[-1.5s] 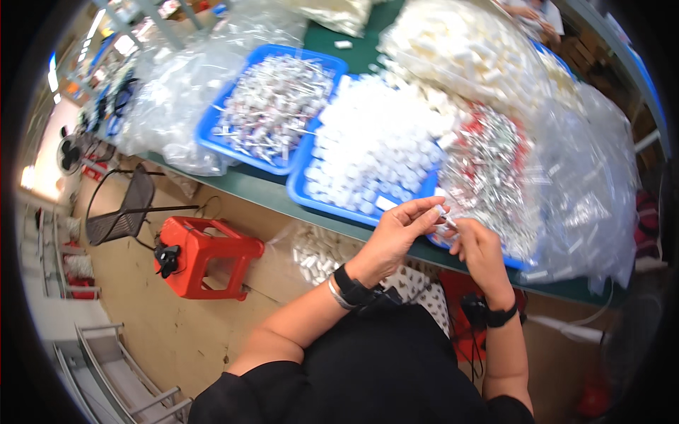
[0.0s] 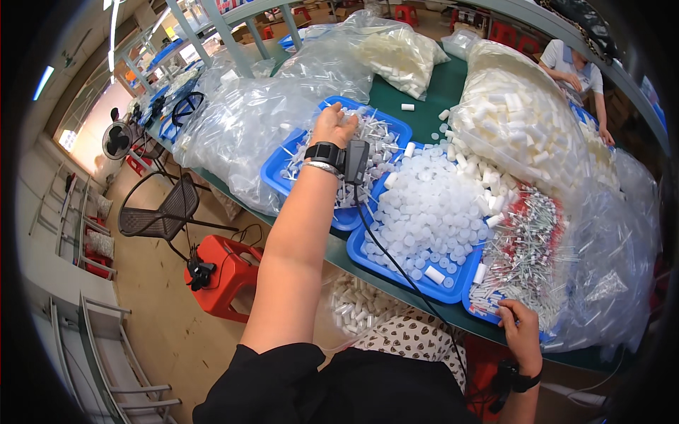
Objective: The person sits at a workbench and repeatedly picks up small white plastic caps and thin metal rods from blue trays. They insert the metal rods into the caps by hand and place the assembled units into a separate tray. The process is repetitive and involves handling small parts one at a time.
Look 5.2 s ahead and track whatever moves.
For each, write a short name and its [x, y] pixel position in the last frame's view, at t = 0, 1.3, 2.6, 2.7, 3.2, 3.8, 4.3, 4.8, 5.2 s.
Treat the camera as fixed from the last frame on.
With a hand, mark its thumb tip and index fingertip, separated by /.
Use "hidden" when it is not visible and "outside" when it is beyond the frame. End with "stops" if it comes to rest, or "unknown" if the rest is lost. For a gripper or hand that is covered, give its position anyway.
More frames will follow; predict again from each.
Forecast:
thin metal rod: hidden hidden [515, 310] [517, 310] [496, 308] [486, 305] [481, 295] [488, 294] [492, 301]
left hand: [337, 103]/[337, 105] [450, 262]/[451, 255] [476, 288]/[485, 288] [479, 290]/[487, 289] [483, 300]/[489, 296] [476, 293]/[484, 293] [469, 280]/[476, 278] [473, 281]/[479, 276] [485, 298]/[490, 287]
right hand: [503, 310]/[501, 306] [519, 300]/[519, 301] [509, 310]/[511, 303] [508, 310]/[511, 303] [498, 313]/[499, 311] [493, 309]/[491, 307] [508, 299]/[511, 296] [498, 310]/[503, 303] [495, 308]/[497, 303]

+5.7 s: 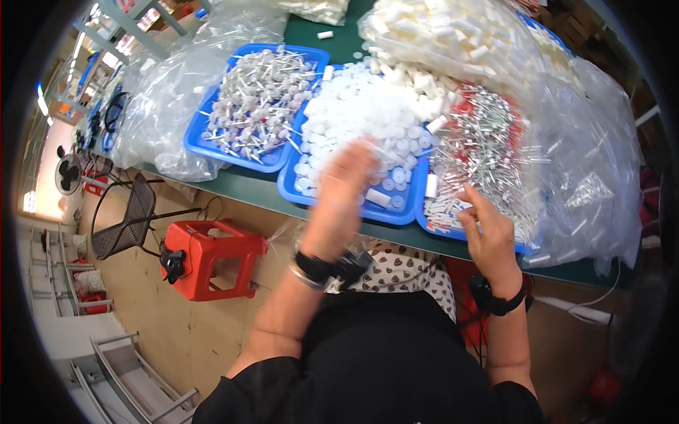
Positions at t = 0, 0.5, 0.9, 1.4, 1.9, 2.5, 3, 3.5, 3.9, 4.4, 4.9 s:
small white plastic cap: hidden hidden hidden [438, 212] [444, 213] [448, 215] [447, 218] [444, 218] [426, 207] [420, 196] [423, 199]
thin metal rod: hidden hidden hidden [454, 211] [456, 210] [453, 216] [454, 223] [448, 223] [442, 222] [437, 205] [444, 211]
left hand: [366, 155]/[371, 142] [393, 189]/[397, 171] [402, 187]/[403, 170] [431, 208]/[443, 203] [434, 207]/[448, 203] [440, 213]/[448, 206] [440, 216]/[447, 211] [437, 215]/[447, 215] [421, 202]/[427, 204] [413, 194]/[423, 194] [415, 197]/[423, 195]
right hand: [462, 212]/[467, 193] [476, 209]/[473, 200] [468, 202]/[470, 197] [458, 224]/[457, 212] [465, 224]/[462, 216] [462, 227]/[459, 215] [459, 229]/[463, 223] [453, 228]/[454, 222] [484, 210]/[482, 210] [468, 220]/[471, 217] [466, 223]/[471, 220]

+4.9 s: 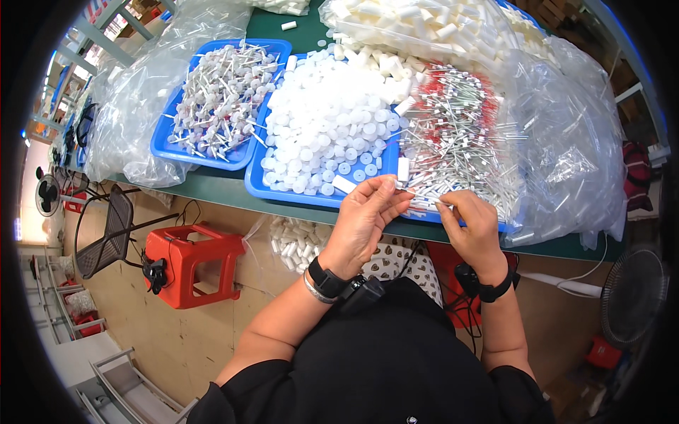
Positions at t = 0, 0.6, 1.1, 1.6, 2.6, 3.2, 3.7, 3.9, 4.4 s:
small white plastic cap: hidden hidden hidden hidden [404, 191] [409, 194] [420, 203] [419, 203] [388, 183]
thin metal rod: hidden hidden hidden hidden [425, 206] [425, 205] [426, 206] [424, 206] [402, 194]
left hand: [387, 182]/[396, 180] [271, 124]/[282, 114] [363, 182]/[365, 169] [361, 181]/[359, 172] [395, 182]/[412, 186] [403, 192]/[415, 190] [413, 199]/[426, 200] [413, 199]/[425, 201] [376, 177]/[392, 177]
right hand: [443, 206]/[447, 202] [444, 186]/[441, 180] [447, 187]/[444, 184] [449, 196]/[451, 191] [436, 214]/[441, 212] [437, 213]/[442, 212] [431, 212]/[434, 207] [428, 212]/[432, 210] [434, 201]/[433, 192]

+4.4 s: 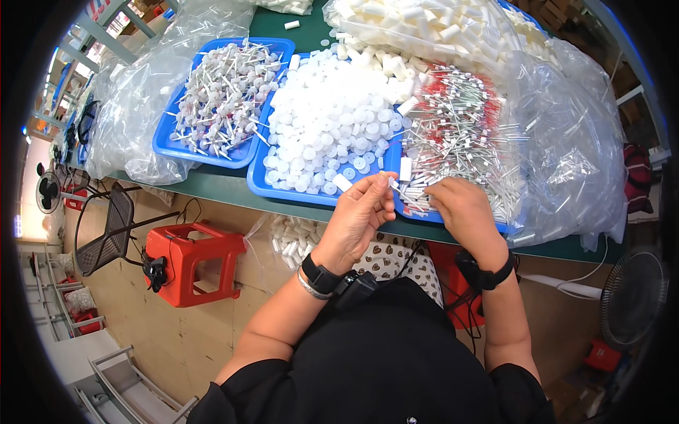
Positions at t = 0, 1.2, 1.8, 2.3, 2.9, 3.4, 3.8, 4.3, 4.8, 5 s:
thin metal rod: [404, 194] [418, 192] hidden hidden hidden hidden hidden hidden hidden hidden
thin metal rod: hidden hidden hidden hidden hidden [476, 179] [461, 187] [459, 190] [458, 197] [446, 211]
left hand: [379, 177]/[394, 177] [392, 184]/[404, 178] [340, 143]/[347, 131] [341, 171]/[337, 155] [366, 177]/[359, 169] [374, 168]/[372, 149] [401, 190]/[418, 188] stops
right hand: [436, 202]/[435, 193] [438, 199]/[435, 192] [432, 196]/[426, 191] [495, 201]/[497, 198] [476, 197]/[480, 194] [468, 182]/[466, 178] [455, 191]/[451, 183] [450, 195]/[448, 186] [445, 203]/[447, 192] [441, 213]/[441, 207]

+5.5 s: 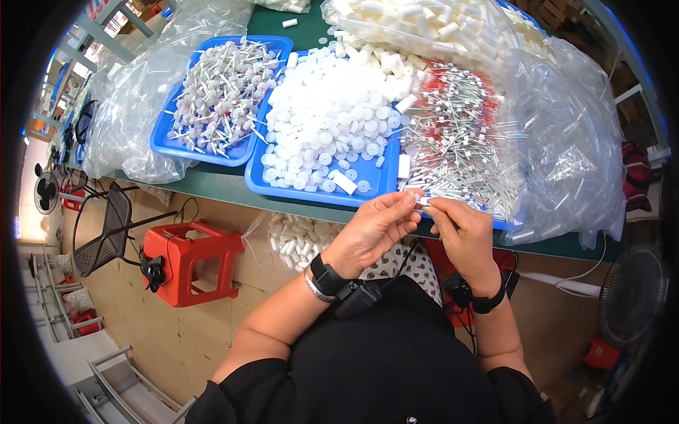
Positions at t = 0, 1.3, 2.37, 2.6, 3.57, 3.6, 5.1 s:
small white plastic cap: [417, 199] [396, 181] hidden hidden hidden hidden hidden
thin metal rod: [426, 202] [414, 188] hidden hidden hidden hidden hidden
thin metal rod: hidden hidden hidden hidden [462, 196] [461, 197] [427, 211]
left hand: [409, 197]/[421, 194] [387, 178]/[397, 172] [307, 141]/[308, 131] [333, 183]/[345, 170] [403, 195]/[419, 195] [405, 196]/[421, 197] [410, 201]/[421, 198]
right hand: [432, 213]/[433, 208] [438, 201]/[440, 194] [457, 189]/[457, 181] [478, 190]/[479, 185] [456, 199]/[452, 191] [455, 200]/[450, 190] [437, 216]/[439, 210]

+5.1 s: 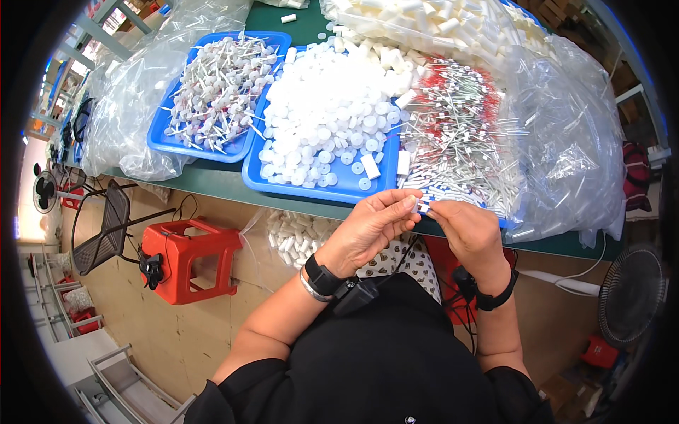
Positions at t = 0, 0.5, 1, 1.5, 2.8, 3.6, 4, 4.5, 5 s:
small white plastic cap: [417, 201] [413, 198] [388, 181] [392, 177] hidden hidden hidden hidden hidden
thin metal rod: [426, 208] [420, 201] [404, 191] [411, 186] hidden hidden hidden hidden hidden
small white plastic cap: hidden hidden hidden hidden hidden [384, 173] [400, 181] [403, 185] [410, 193]
thin metal rod: hidden hidden hidden hidden hidden [452, 179] [427, 195] [424, 196] [430, 198]
left hand: [409, 197]/[420, 195] [407, 197]/[421, 194] [382, 180]/[392, 174] [384, 177]/[392, 170] [351, 175]/[356, 161] [386, 180]/[391, 162] [388, 179]/[410, 180] [396, 185]/[410, 180] [402, 194]/[413, 183]
right hand: [437, 213]/[438, 206] [426, 207]/[426, 205] [443, 195]/[444, 189] [438, 201]/[442, 196] [446, 180]/[445, 172] [450, 184]/[453, 169] [439, 200]/[442, 196] [439, 202]/[441, 197] [438, 206]/[444, 203]

